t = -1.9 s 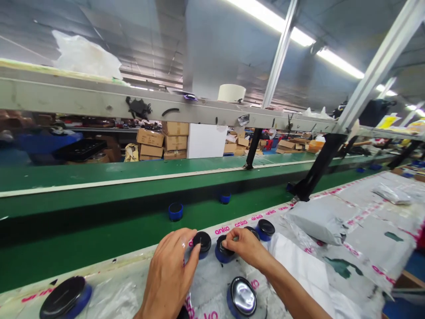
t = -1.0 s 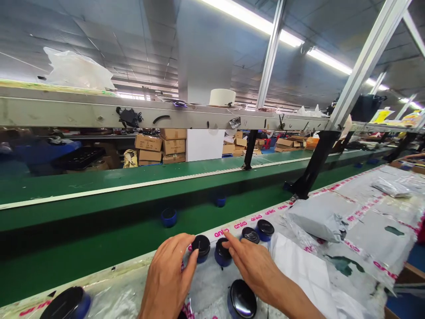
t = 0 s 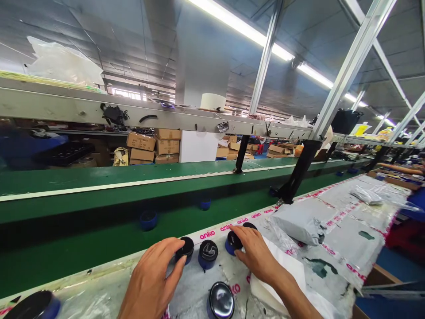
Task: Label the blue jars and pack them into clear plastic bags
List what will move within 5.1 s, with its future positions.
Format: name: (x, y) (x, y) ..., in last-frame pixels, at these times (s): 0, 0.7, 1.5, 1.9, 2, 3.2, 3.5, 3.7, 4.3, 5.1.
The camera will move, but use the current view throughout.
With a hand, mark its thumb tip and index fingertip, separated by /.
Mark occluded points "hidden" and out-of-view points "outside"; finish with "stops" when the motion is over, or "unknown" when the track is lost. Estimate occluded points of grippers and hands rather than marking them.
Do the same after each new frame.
left hand: (184, 257)/(185, 246) (184, 259)/(188, 247) (197, 272)/(203, 262) (198, 276)/(206, 267) (200, 280)/(209, 271) (190, 282)/(199, 259) (216, 257)/(219, 232) (224, 258)/(230, 230) (228, 258)/(231, 226) (189, 254)/(195, 232)
right hand: (244, 253)/(228, 229) (231, 243)/(232, 236) (232, 253)/(227, 237) (237, 256)/(223, 228) (225, 245)/(220, 229) (228, 234)/(229, 246) (241, 227)/(239, 234) (235, 232)/(237, 241) (236, 236)/(238, 245) (233, 237)/(232, 240)

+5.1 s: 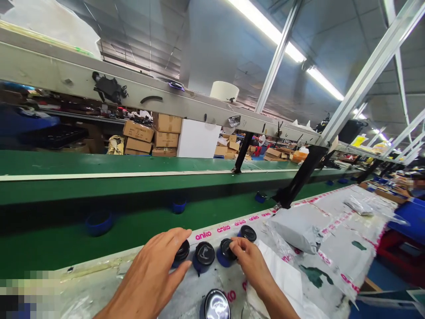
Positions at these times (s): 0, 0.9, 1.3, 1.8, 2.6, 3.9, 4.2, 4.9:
blue jar with black lid: (226, 252) (224, 253) (224, 252) (223, 253) (225, 252) hidden (252, 267) (252, 267)
blue jar with black lid: (247, 235) (247, 235) (247, 235) (247, 235) (247, 235) (221, 256) (220, 263) (242, 237)
left hand: (185, 259)/(193, 235) (178, 257)/(185, 240) (180, 257)/(184, 241) (179, 262)/(186, 246) (182, 265)/(188, 243) (223, 283)/(226, 229) (226, 289)/(214, 226) unknown
right hand: (232, 241)/(229, 243) (229, 242)/(227, 246) (229, 241)/(229, 248) (229, 241)/(230, 250) (226, 240)/(228, 244) (232, 251)/(226, 237) (245, 247)/(230, 242) (250, 248)/(233, 223)

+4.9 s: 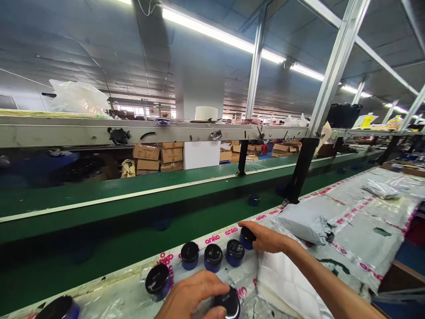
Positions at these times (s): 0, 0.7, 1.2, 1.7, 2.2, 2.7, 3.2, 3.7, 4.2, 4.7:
blue jar with black lid: (248, 237) (247, 237) (247, 237) (247, 237) (251, 234) (255, 233) stops
right hand: (256, 245)/(238, 224) (223, 291)/(224, 292) (220, 289)/(224, 295) (245, 244)/(247, 254) (257, 227)/(258, 233) (254, 229)/(260, 235) (248, 228)/(254, 236) (249, 228)/(250, 232) (249, 228)/(250, 228) (249, 227)/(250, 227)

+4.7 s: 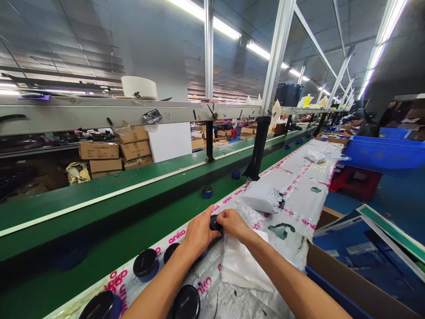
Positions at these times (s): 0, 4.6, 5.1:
blue jar with black lid: (216, 223) (217, 234) (217, 234)
left hand: (216, 233)/(213, 206) (131, 254)/(142, 234) (186, 214)/(187, 206)
right hand: (212, 216)/(214, 215) (184, 193)/(189, 196) unknown

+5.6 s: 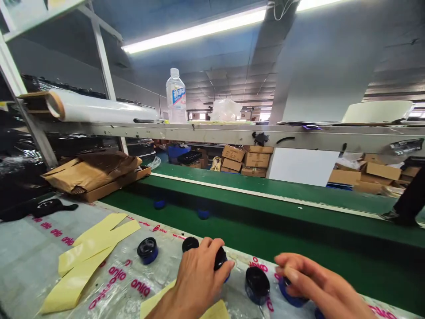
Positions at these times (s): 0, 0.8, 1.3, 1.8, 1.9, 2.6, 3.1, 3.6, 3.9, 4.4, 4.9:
blue jar with black lid: (220, 261) (216, 267) (215, 265) (215, 263) (216, 263) (217, 263) (215, 265) (213, 265) (211, 267) (205, 265) (206, 265)
left hand: (229, 256)/(226, 244) (212, 286)/(219, 259) (212, 282)/(214, 256) (218, 276)/(212, 257) (218, 276)/(212, 256) (217, 275)/(212, 255) (213, 282)/(213, 253) (209, 276)/(213, 249) (180, 251)/(186, 251) (176, 254)/(180, 254) (178, 254)/(182, 254)

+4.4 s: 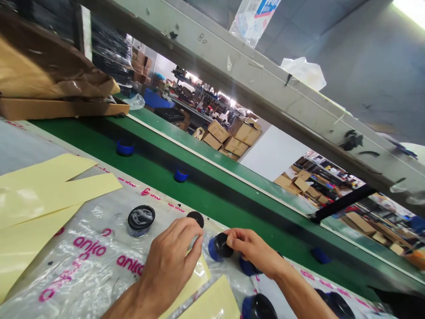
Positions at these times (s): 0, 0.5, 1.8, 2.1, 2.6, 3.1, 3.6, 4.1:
blue jar with black lid: (221, 247) (220, 247) (216, 246) (216, 246) (215, 245) (213, 243) (212, 242) (213, 246)
left hand: (199, 237)/(204, 237) (199, 236)/(203, 237) (203, 240)/(206, 240) (204, 241)/(207, 241) (205, 243)/(208, 243) (207, 245)/(209, 245) (204, 242)/(205, 242) (234, 268)/(235, 244)
right hand: (226, 241)/(235, 247) (230, 242)/(236, 248) (235, 244)/(237, 247) (235, 243)/(238, 247) (233, 243)/(238, 249) (225, 243)/(230, 238) (224, 236)/(227, 237) (254, 231)/(246, 238)

